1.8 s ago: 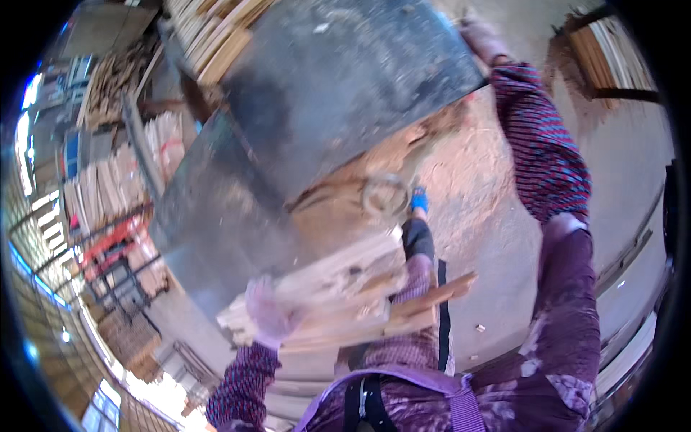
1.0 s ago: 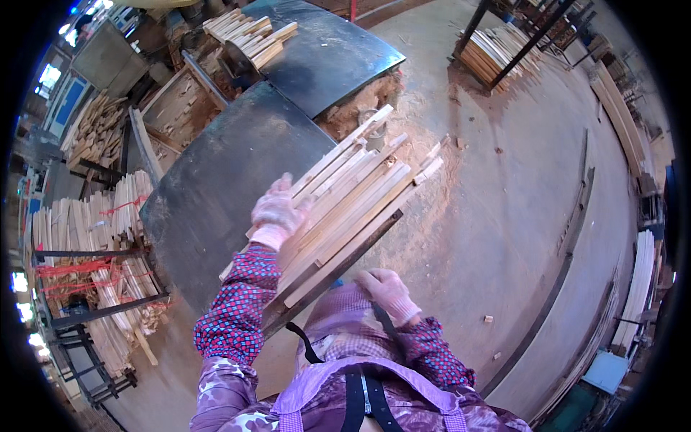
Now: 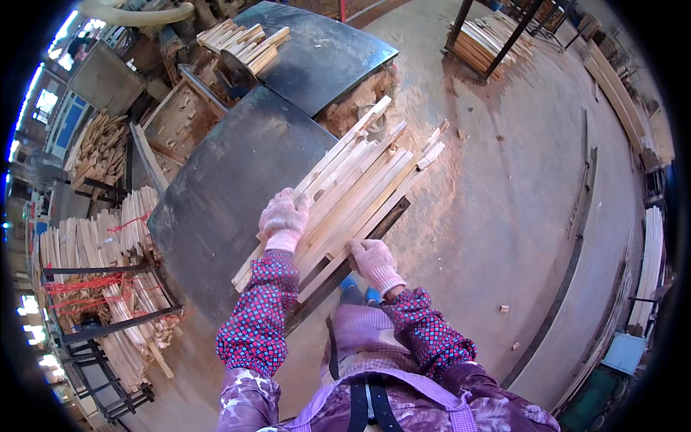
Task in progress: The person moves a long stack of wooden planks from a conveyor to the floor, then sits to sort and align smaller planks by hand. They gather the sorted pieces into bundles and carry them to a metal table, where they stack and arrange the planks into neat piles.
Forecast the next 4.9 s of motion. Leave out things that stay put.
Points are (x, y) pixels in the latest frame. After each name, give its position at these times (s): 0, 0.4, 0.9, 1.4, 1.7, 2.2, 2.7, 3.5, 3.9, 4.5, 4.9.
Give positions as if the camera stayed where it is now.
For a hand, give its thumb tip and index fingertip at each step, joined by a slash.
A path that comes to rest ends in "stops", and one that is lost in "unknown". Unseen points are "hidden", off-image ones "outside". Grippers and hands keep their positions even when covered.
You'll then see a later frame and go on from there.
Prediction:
bundle of wooden planks: (342, 202) (342, 201) (327, 214) (324, 215) (330, 209) (337, 202) (342, 197) (332, 184) (324, 174) (300, 171) (303, 173)
dark metal sliding saw table: (243, 186) (243, 186) (243, 186) (243, 186) (243, 186) (243, 186) (242, 182) (235, 178) (232, 168) (227, 180) (232, 195)
left hand: (306, 195)/(287, 191) (306, 194)/(289, 187) (241, 252)/(224, 241) (235, 282)/(232, 281) (235, 282)/(228, 276) (286, 209)/(262, 191) (304, 208)/(277, 196) (295, 191)/(274, 183) (288, 175)/(267, 165) (272, 158)/(254, 147) (276, 161)/(260, 155)
right hand: (349, 241)/(350, 257) (349, 242)/(351, 255) (389, 176)/(390, 179) (382, 204)/(381, 203) (376, 208)/(378, 206) (344, 251)/(352, 263) (332, 257)/(342, 265) (324, 242)/(329, 239) (315, 227)/(317, 215) (297, 201)/(302, 211) (307, 201)/(308, 210)

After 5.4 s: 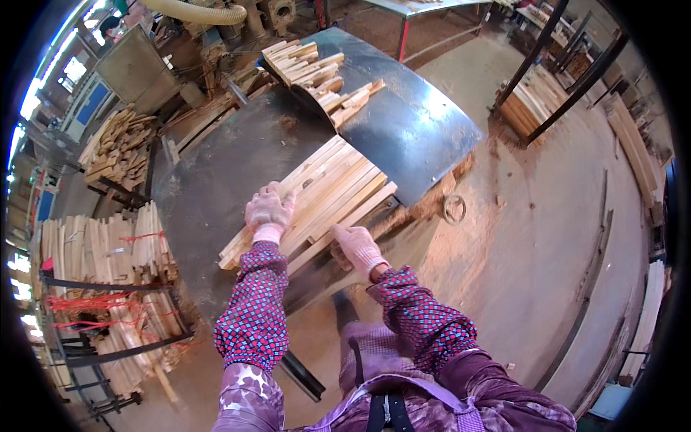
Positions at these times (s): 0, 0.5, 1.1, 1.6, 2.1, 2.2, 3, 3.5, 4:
bundle of wooden planks: (315, 201) (303, 214) (296, 194) (201, 160) (229, 185) (206, 180) (248, 242) (254, 235) (284, 237)
dark metal sliding saw table: (238, 184) (246, 184) (267, 193) stops
left hand: (290, 192)/(272, 186) (282, 192)/(271, 189) (275, 190)/(260, 159) (184, 224)/(147, 180) (222, 246)/(210, 221) (229, 242)/(201, 225) (237, 273)/(278, 289) (250, 231)/(249, 216) (293, 216)/(277, 199)
right hand: (333, 226)/(334, 249) (326, 224)/(334, 249) (332, 189)/(342, 205) (242, 174)/(263, 134) (256, 225)/(277, 167) (244, 211)/(262, 156) (235, 219)/(244, 191) (277, 297)/(273, 309) (306, 266)/(298, 283)

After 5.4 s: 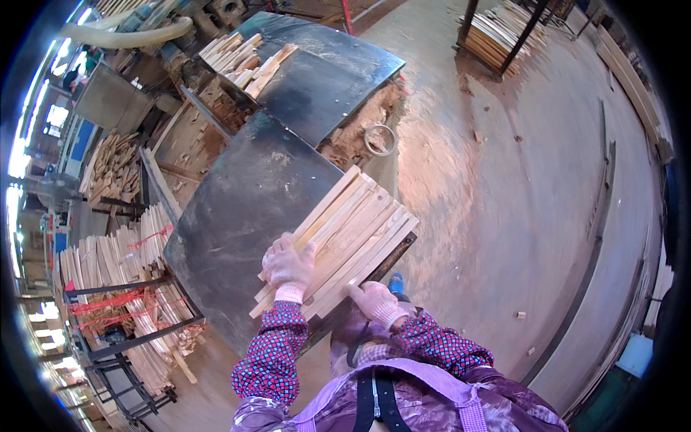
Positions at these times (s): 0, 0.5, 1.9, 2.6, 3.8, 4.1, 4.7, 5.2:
bundle of wooden planks: (340, 240) (268, 188) (202, 128) (251, 169) (320, 243) (309, 238) (301, 240) (317, 246)
dark metal sliding saw table: (259, 205) (213, 179) (181, 140) (196, 156) (255, 207) (237, 204) stops
left hand: (310, 245)/(283, 237) (260, 189)/(241, 186) (198, 123)/(191, 127) (216, 177)/(205, 173) (294, 246)/(271, 237) (295, 243)/(270, 230) (307, 235)/(274, 208) (304, 227)/(285, 199)
right hand: (352, 295)/(350, 289) (289, 223)/(300, 246) (219, 164)/(227, 174) (422, 73)/(423, 83) (422, 81)/(417, 80) (369, 170)/(366, 175) (354, 171)/(354, 172) (349, 166)/(353, 152)

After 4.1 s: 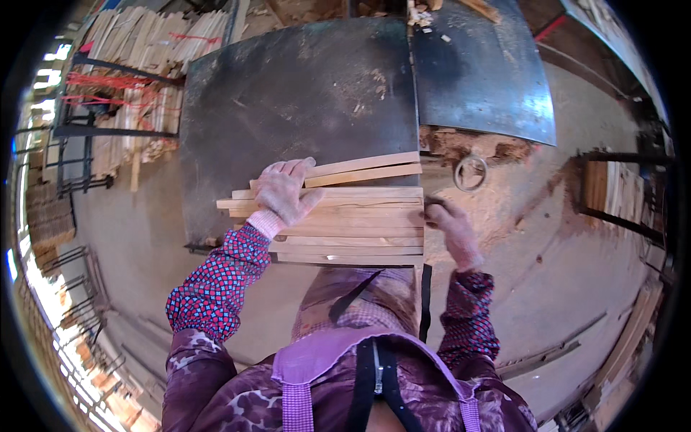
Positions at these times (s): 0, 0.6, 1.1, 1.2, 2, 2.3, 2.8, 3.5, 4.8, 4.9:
bundle of wooden planks: (335, 214) (331, 219) (338, 237) stops
small bunch of wooden slats: hidden hidden (369, 171) (366, 167) (570, 256) (573, 283) (600, 284) (618, 197) (613, 194) (611, 193)
left hand: (319, 194)/(308, 159) (336, 204)/(330, 146) (340, 195)/(348, 150) (347, 190)/(359, 145) (549, 208)/(553, 189) (498, 219)/(486, 203) (584, 201)/(576, 186) (572, 254)/(561, 247) (560, 261)/(550, 258) (555, 262)/(545, 259)
right hand: (437, 205)/(430, 200) (426, 194)/(424, 189) (428, 188)/(443, 176) (429, 198)/(467, 169) (552, 297)/(546, 282) (557, 300)/(552, 297) (588, 294)/(586, 299) (611, 212)/(617, 213) (610, 200)/(611, 202) (608, 205)/(608, 205)

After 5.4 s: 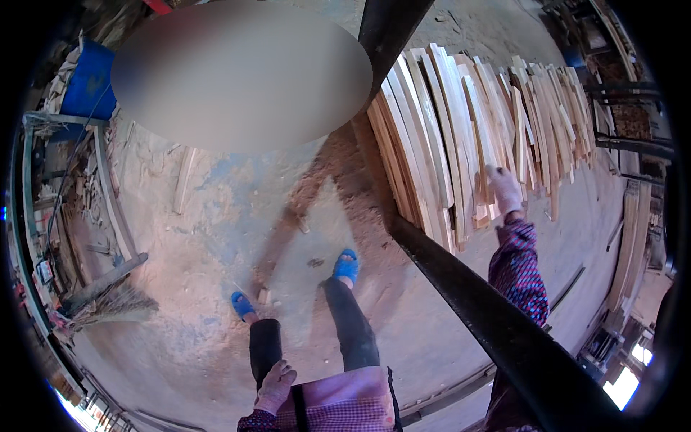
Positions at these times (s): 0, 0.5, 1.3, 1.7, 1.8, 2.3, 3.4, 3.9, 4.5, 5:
bundle of wooden planks: (70, 382) (70, 382) (70, 382) (70, 382) (70, 382) (70, 382) (70, 382) (72, 384) (73, 376) (64, 363)
short wooden plank: hidden hidden hidden hidden hidden hidden hidden (81, 385) (81, 382) (75, 370)
left hand: (294, 373)/(284, 362) (308, 382)/(302, 371) outside (189, 430)/(191, 422) (182, 428)/(181, 421) (155, 414)/(152, 404) (129, 405)/(129, 395) (113, 412)/(108, 402) (82, 381)/(81, 378) (75, 369)/(74, 363)
right hand: (482, 164)/(487, 170) (464, 226)/(467, 217) (182, 402)/(175, 377) (162, 418)/(154, 401) (156, 415)/(151, 399) (131, 398)/(129, 383) (105, 387)/(105, 374) (73, 380)/(66, 368) (71, 373)/(64, 357) (67, 364)/(56, 345)

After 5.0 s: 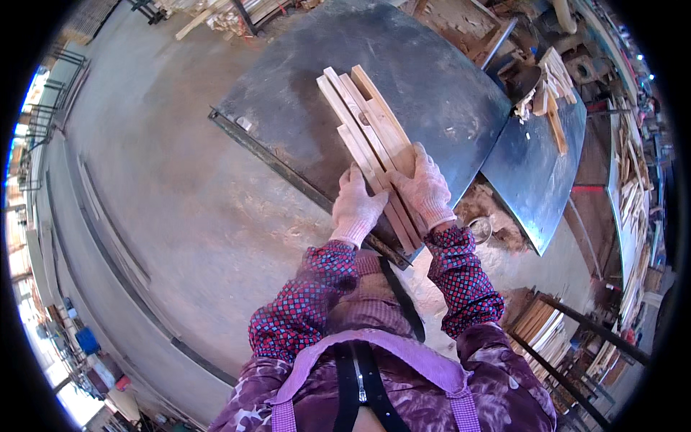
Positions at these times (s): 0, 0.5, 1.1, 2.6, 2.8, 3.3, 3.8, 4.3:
bundle of wooden planks: (376, 151) (373, 151) (375, 150) (384, 142) (385, 144) (386, 144) (389, 150) (385, 131)
short wooden plank: (374, 186) (357, 184) (365, 184) (364, 176) (363, 175) (363, 176) (379, 176) (393, 162)
left hand: (387, 193)/(353, 165) (362, 197)/(358, 183) (366, 170)/(360, 178) (354, 143)/(346, 158) (356, 143)/(347, 158) (354, 141)/(346, 156) (379, 157)/(355, 150) (427, 153)/(367, 128)
right hand: (392, 172)/(419, 144) (389, 197)/(422, 149) (389, 196)/(421, 148) (384, 215)/(392, 211) (367, 197)/(378, 187) (365, 181)/(370, 181) (456, 166)/(456, 159) (409, 131)/(394, 140)

